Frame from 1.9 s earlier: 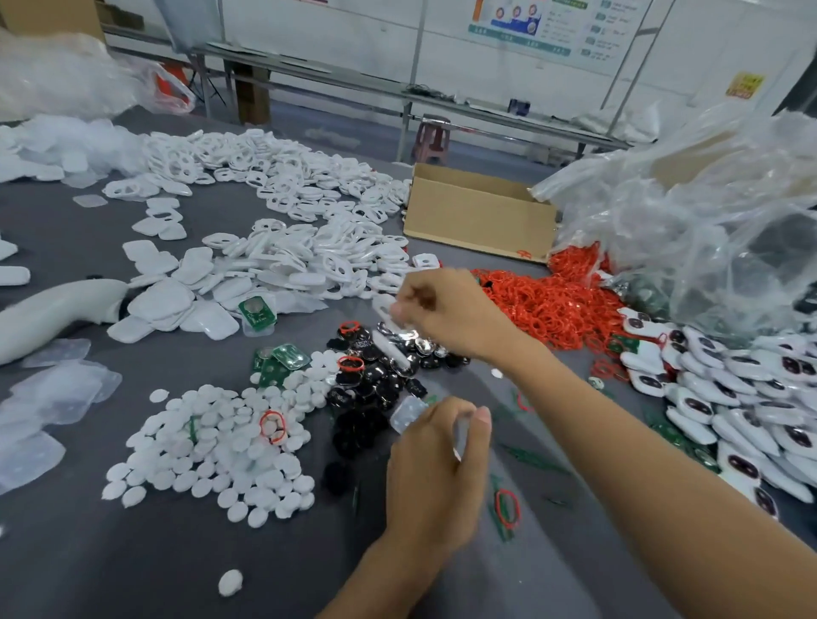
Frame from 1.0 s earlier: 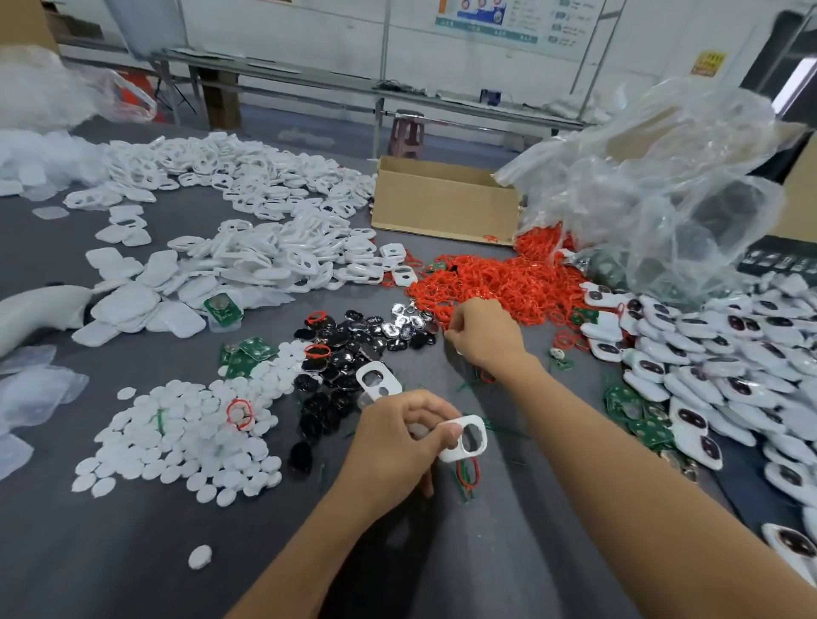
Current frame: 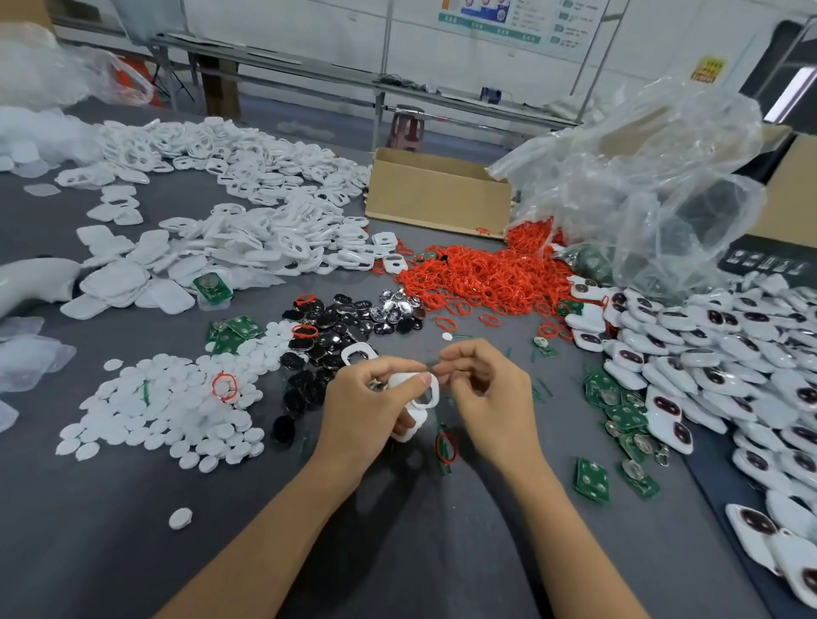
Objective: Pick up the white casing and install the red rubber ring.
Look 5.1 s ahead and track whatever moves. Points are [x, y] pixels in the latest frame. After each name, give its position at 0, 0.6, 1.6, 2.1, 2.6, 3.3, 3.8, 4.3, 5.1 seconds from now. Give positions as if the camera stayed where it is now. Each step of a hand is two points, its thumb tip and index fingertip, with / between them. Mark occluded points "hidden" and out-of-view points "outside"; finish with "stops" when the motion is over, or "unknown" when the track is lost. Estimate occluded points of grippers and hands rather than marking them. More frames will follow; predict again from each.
white casing: [415, 389] [395, 360] [392, 377] [413, 381] [413, 367] [416, 389] [422, 385] [411, 377] [320, 344]
red rubber ring: [431, 371] [418, 384] [422, 375] [428, 354] [422, 357] [418, 371] [424, 370] [415, 363] [313, 335]
white back cover: [408, 425] [408, 425] [408, 425] [408, 425] [408, 425] [408, 425] [408, 425] [408, 425] [424, 393]
left hand: [426, 374]/[428, 368] [392, 337]/[389, 358] [415, 364]/[420, 370] [420, 359]/[437, 357] [414, 374]/[429, 354] [413, 363]/[433, 359] [417, 363]/[438, 358] [404, 356]/[422, 353] [308, 332]/[327, 332]
right hand: [461, 383]/[440, 361] [417, 389]/[416, 377] [428, 373]/[422, 369] [426, 363]/[428, 346] [428, 369]/[426, 349] [420, 383]/[423, 364] [427, 365]/[413, 348] [428, 355]/[408, 350] [448, 402]/[405, 376]

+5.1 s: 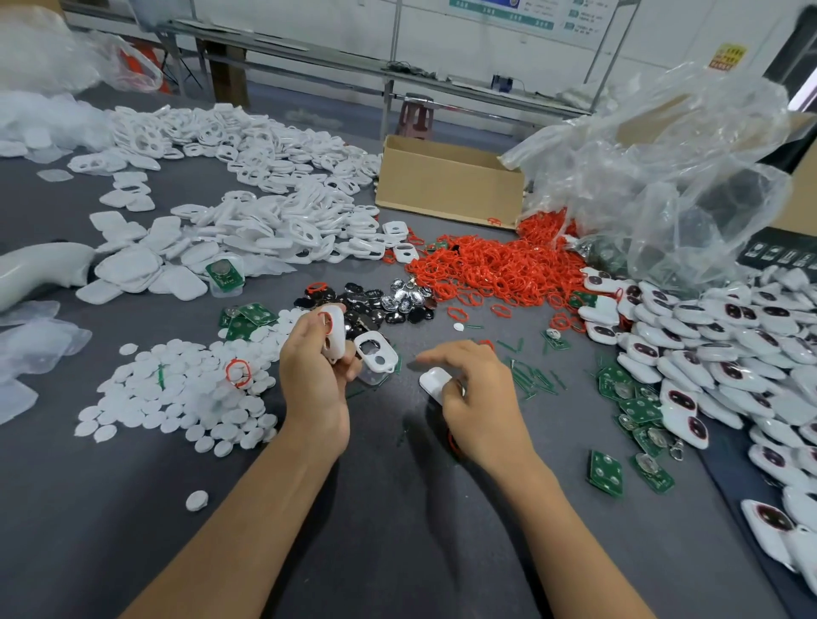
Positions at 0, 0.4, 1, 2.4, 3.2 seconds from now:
white casing: [333, 332] [331, 337] [387, 338] [420, 354] [426, 363]
red rubber ring: [325, 323] [347, 325] [380, 329] [419, 349] [428, 349]
black lens: hidden hidden hidden [428, 328] [430, 352]
left hand: [320, 319]/[340, 320] [326, 316]/[332, 328] [379, 324]/[386, 323] [418, 344]/[422, 333] [428, 353]/[428, 348]
right hand: [460, 392]/[417, 365] [420, 332]/[393, 306] [405, 315]/[401, 303] [441, 349]/[440, 337] [438, 358]/[437, 335]

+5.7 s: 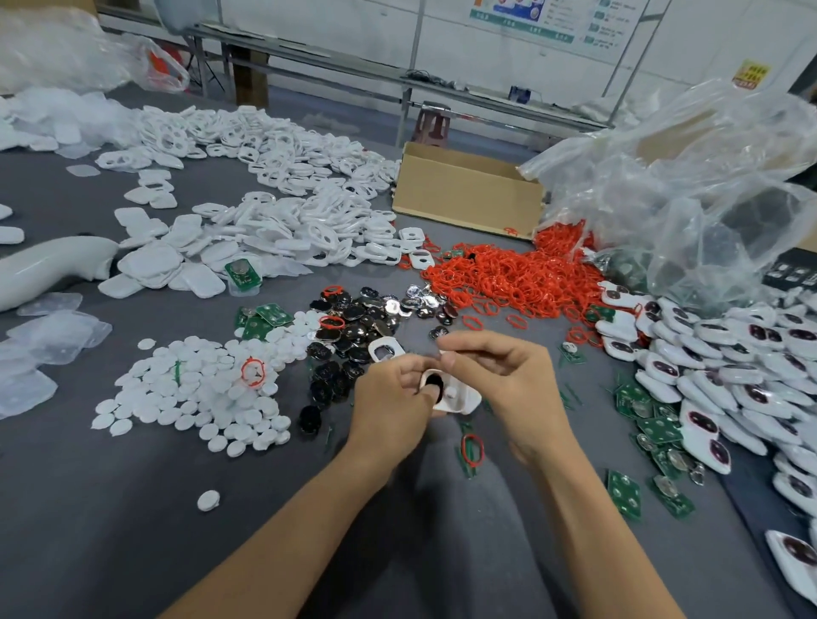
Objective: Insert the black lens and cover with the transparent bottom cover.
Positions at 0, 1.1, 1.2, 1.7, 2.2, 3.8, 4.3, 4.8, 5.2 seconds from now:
white casing: [449, 392] [437, 379] [438, 381] [443, 389] [442, 390] hidden hidden [430, 385] [424, 384]
black lens: [434, 387] [428, 377] [429, 379] [433, 386] [432, 385] hidden hidden [418, 380] [413, 379]
bunch of transparent covers: [64, 332] [64, 332] [64, 332] [64, 332] [64, 332] [64, 332] [24, 342] [382, 259] [515, 366]
right hand: [441, 362]/[440, 344] [452, 375]/[452, 370] [455, 380]/[451, 371] [454, 390]/[464, 377] [453, 391]/[448, 378] [169, 342]/[140, 333] [36, 362]/[21, 344] [376, 259]/[384, 261] [517, 357]/[525, 391]

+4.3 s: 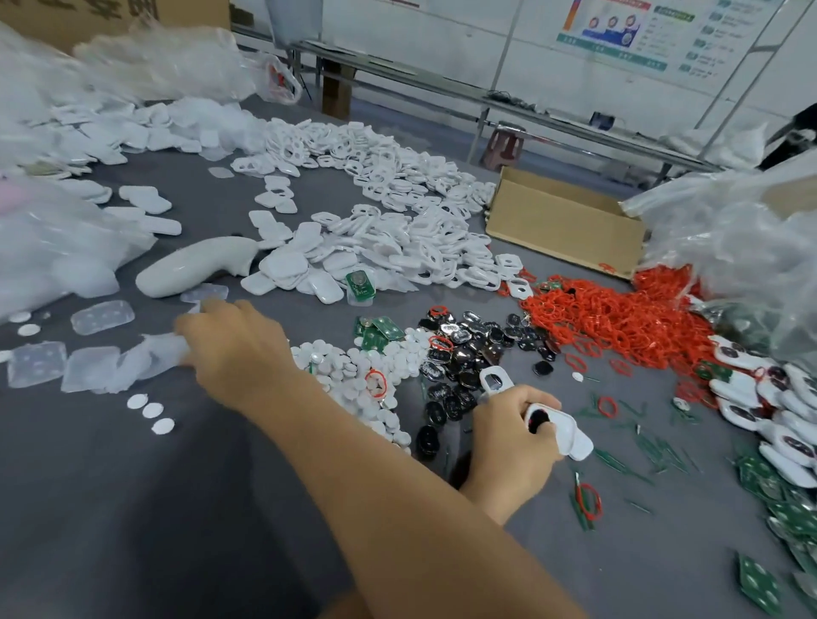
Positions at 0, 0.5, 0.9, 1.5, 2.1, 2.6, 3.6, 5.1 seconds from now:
white casing: hidden [544, 424] [534, 421] [537, 422] [546, 425] [545, 422] [557, 435] [572, 430]
black lens: hidden [531, 417] [524, 414] [526, 414] [535, 419] [535, 416] [544, 427] [561, 425]
bunch of transparent covers: [189, 327] [540, 299] [662, 427] [673, 439] [719, 488] stops
transparent bottom cover: hidden hidden hidden hidden [586, 413] [579, 409] [604, 421] [574, 427]
right hand: [201, 348]/[189, 329] [528, 297]/[527, 298] [642, 411]/[649, 449] [639, 429]/[650, 375] [590, 435]/[593, 408] [587, 422]/[591, 403] [601, 413]/[613, 385] [593, 417]/[600, 392]

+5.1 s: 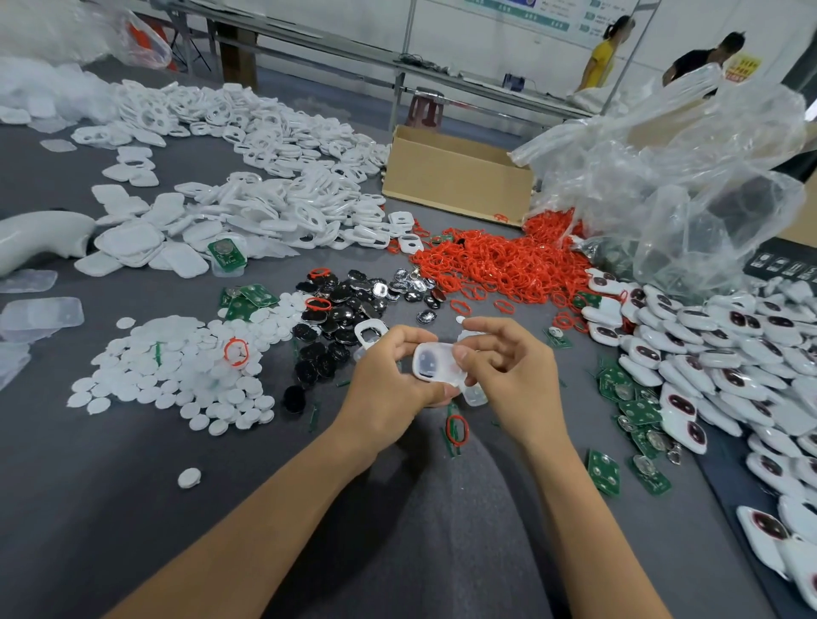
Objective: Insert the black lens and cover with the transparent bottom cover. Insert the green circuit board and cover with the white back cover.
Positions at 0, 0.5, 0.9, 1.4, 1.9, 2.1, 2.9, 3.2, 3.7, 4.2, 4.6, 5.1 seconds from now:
white casing: [438, 366] [434, 365] [431, 361] [430, 357] [432, 360] [431, 360] [424, 359] [423, 360] [422, 359] [421, 358] [424, 359] [434, 363]
black lens: [428, 364] [425, 364] [426, 361] [421, 353] [424, 356] [420, 358] [414, 358] [412, 358] [413, 359] [411, 357] [415, 359] [424, 362]
transparent bottom cover: [440, 364] [434, 365] [431, 361] [430, 357] [432, 360] [431, 360] [424, 359] [423, 360] [422, 359] [421, 358] [424, 359] [434, 363]
green circuit board: hidden hidden hidden hidden hidden hidden hidden [589, 377] [555, 373] [529, 380] [523, 377] [522, 365]
left hand: [460, 393]/[441, 344] [454, 394]/[440, 345] [449, 374]/[440, 343] [431, 363]/[431, 339] [429, 364]/[438, 348] [426, 359]/[434, 347] [435, 379]/[428, 345] [433, 380]/[429, 346] [432, 379]/[429, 346] [429, 378]/[426, 346] [438, 381]/[429, 346] [447, 390]/[441, 349]
right hand: [457, 351]/[461, 327] [448, 359]/[454, 344] [447, 358]/[443, 345] [461, 343]/[456, 325] [452, 356]/[445, 346] [445, 365]/[437, 346] [605, 416]/[632, 401] [571, 387]/[591, 348] [571, 377]/[561, 360] [554, 379]/[540, 363] [526, 383]/[533, 383] [528, 368]/[527, 363]

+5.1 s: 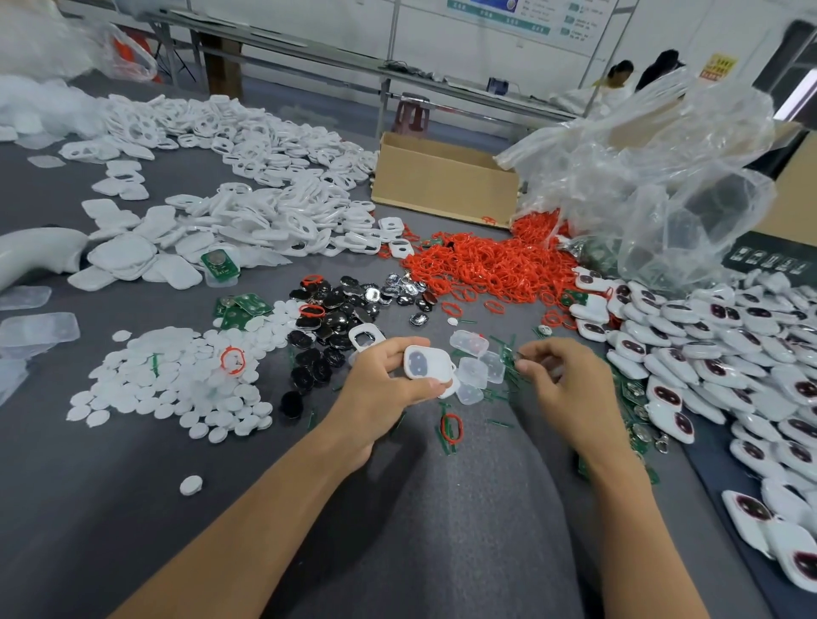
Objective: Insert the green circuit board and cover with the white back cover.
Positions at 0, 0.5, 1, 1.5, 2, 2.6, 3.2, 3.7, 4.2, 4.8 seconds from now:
white casing: [428, 364] [428, 364] [426, 364] [424, 362] [421, 365] [387, 344] [385, 343] [390, 346] [405, 352] [426, 366]
green circuit board: [513, 362] [427, 364] [425, 364] [424, 359] [422, 364] [387, 343] [385, 342] [390, 345] [405, 350] [426, 365]
white back cover: [448, 385] [448, 385] [448, 385] [448, 385] [448, 385] [435, 376] [439, 353] [448, 351] [461, 358] [457, 354]
left hand: [441, 390]/[434, 350] [443, 392]/[435, 350] [440, 395]/[435, 352] [423, 367]/[432, 352] [417, 365]/[430, 353] [382, 346]/[390, 327] [379, 344]/[386, 324] [384, 348]/[393, 328] [398, 352]/[409, 335] [420, 366]/[433, 350]
right hand: [519, 365]/[517, 361] [444, 368]/[440, 358] [440, 366]/[435, 356] [435, 368]/[434, 356] [494, 350]/[471, 335] [428, 375]/[433, 360] [431, 366]/[438, 340] [441, 347]/[436, 334] [452, 345]/[455, 343] [459, 341]/[464, 329]

